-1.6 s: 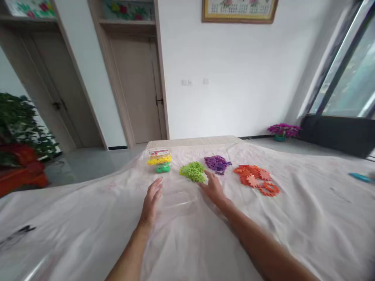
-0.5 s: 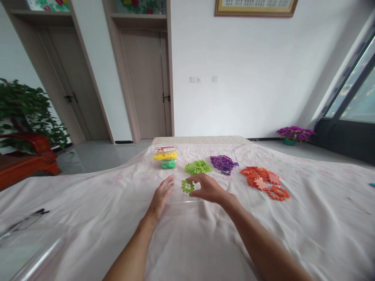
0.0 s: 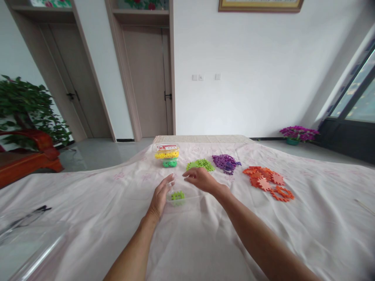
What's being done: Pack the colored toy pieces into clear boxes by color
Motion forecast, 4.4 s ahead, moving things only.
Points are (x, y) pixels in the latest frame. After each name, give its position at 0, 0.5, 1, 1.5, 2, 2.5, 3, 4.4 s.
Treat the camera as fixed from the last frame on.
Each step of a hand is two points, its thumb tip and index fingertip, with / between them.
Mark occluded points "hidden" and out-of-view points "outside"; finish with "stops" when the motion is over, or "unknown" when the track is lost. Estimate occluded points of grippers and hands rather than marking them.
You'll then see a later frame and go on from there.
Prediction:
clear plastic box: (184, 200) (176, 196) (176, 197) (183, 200) (185, 201) (185, 202) (182, 201) (182, 199)
lime green square toy piece: hidden hidden hidden hidden hidden (208, 171) (178, 196) (174, 197)
left hand: (171, 184)/(173, 175) (160, 184)/(161, 174) (159, 185)/(162, 175) (166, 187)/(169, 176) (170, 186)/(169, 175) (170, 186)/(171, 176) (171, 185)/(173, 176) (166, 182)/(168, 176)
right hand: (186, 178)/(183, 176) (191, 163)/(195, 159) (200, 174)/(199, 171) (213, 167)/(209, 166) (218, 183)/(216, 171) (213, 171)/(213, 170) (185, 194)/(180, 190) (212, 175)/(211, 175)

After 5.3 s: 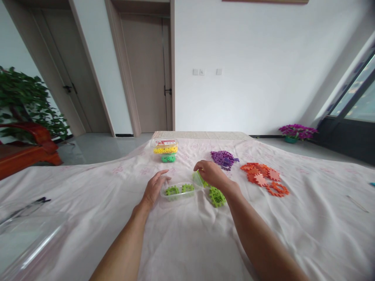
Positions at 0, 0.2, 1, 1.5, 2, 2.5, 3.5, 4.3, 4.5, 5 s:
lime green toy gear: hidden (204, 172) (200, 166) (186, 187) (190, 189) (190, 189) (190, 189) (190, 189) hidden hidden
lime green toothed toy frame: hidden hidden hidden hidden (203, 174) (201, 175) (177, 190) (186, 181) (189, 191) (190, 192)
right hand: (204, 173)/(195, 172) (207, 175)/(199, 169) (202, 171)/(201, 160) (189, 192)/(186, 180) (207, 179)/(202, 168) (202, 178)/(199, 171) (194, 179)/(187, 175) (191, 181)/(188, 179) (197, 189)/(193, 188) (192, 191)/(185, 190)

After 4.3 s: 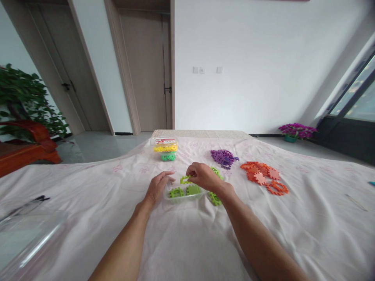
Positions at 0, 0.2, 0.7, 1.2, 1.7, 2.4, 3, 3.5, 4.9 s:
clear plastic box: (185, 193) (185, 194) (183, 194) (176, 191) (177, 191) (176, 193) (179, 191) stops
lime green toothed toy frame: (186, 180) (189, 190) (190, 191) (186, 186) (186, 186) (186, 186) (186, 186) (186, 186) hidden
lime green toothed toy frame: hidden hidden hidden (204, 176) (203, 176) (174, 185) (171, 189) stops
lime green toothed toy frame: hidden hidden hidden hidden hidden hidden (204, 173) hidden (188, 185)
left hand: (169, 177)/(173, 174) (168, 177)/(173, 174) (168, 177)/(173, 174) (161, 175)/(164, 172) (161, 175)/(165, 173) (163, 176)/(169, 173) stops
right hand: (191, 179)/(188, 177) (196, 188)/(193, 186) (192, 189)/(185, 189) (211, 173)/(205, 167) (209, 180)/(203, 174) (181, 191)/(175, 176) (209, 175)/(201, 167) unknown

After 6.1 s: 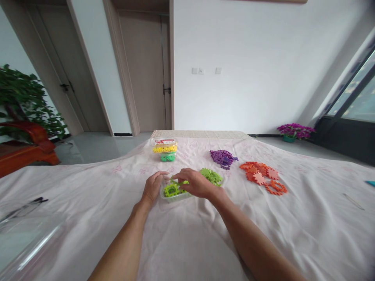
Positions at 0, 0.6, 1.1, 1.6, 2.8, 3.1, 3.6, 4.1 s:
lime green toothed toy frame: (179, 183) (170, 189) stops
lime green toothed toy frame: hidden hidden hidden (207, 177) (188, 185) stops
lime green toothed toy frame: hidden hidden hidden hidden hidden (216, 191) (215, 191) (210, 186)
right hand: (183, 186)/(173, 179) (177, 188)/(174, 186) (208, 174)/(203, 167) (212, 176)/(208, 171) (197, 174)/(193, 171) (217, 186)/(212, 181) (221, 191)/(213, 187) (217, 184)/(213, 179)

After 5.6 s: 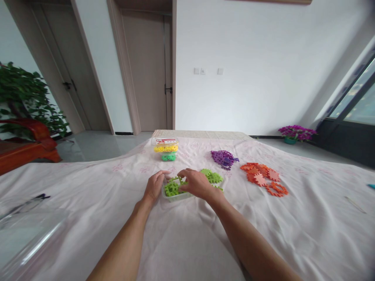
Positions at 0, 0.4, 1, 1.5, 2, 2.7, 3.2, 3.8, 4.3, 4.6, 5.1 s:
lime green toy gear: (205, 172) (205, 172) (205, 172) (204, 173) (203, 164) (184, 183) (183, 183) (182, 180) stops
lime green square toy piece: hidden hidden hidden (216, 192) (216, 192) (216, 192) (216, 192) (216, 192) (215, 190) (205, 170) (190, 184)
right hand: (181, 190)/(178, 177) (183, 185)/(180, 177) (180, 187)/(173, 178) (207, 169)/(212, 165) (207, 165)/(207, 165) (187, 174)/(182, 172) (186, 178)/(183, 180) (214, 181)/(211, 176) (220, 193)/(214, 184) (210, 171)/(209, 169) (195, 185)/(192, 181)

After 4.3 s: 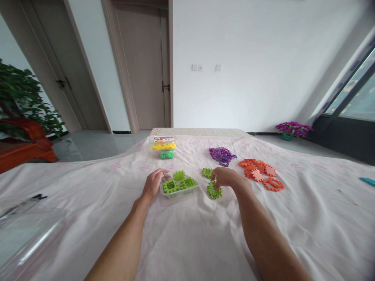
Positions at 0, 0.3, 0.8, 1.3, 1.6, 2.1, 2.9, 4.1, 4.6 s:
lime green square toy piece: (213, 187) (203, 167) (188, 181) stops
lime green square toy piece: hidden (212, 192) (212, 192) (212, 192) (212, 191) (194, 165) (170, 185) stops
lime green square toy piece: (207, 173) (207, 173) (207, 173) (207, 173) (207, 173) (207, 173) (207, 173) (207, 172) (199, 163)
right hand: (218, 189)/(212, 181) (208, 168)/(207, 166) (193, 182)/(190, 178) (216, 186)/(212, 179) (218, 196)/(211, 187) (199, 165)/(196, 164) (178, 185)/(174, 186) (209, 178)/(209, 167) (201, 170)/(200, 160)

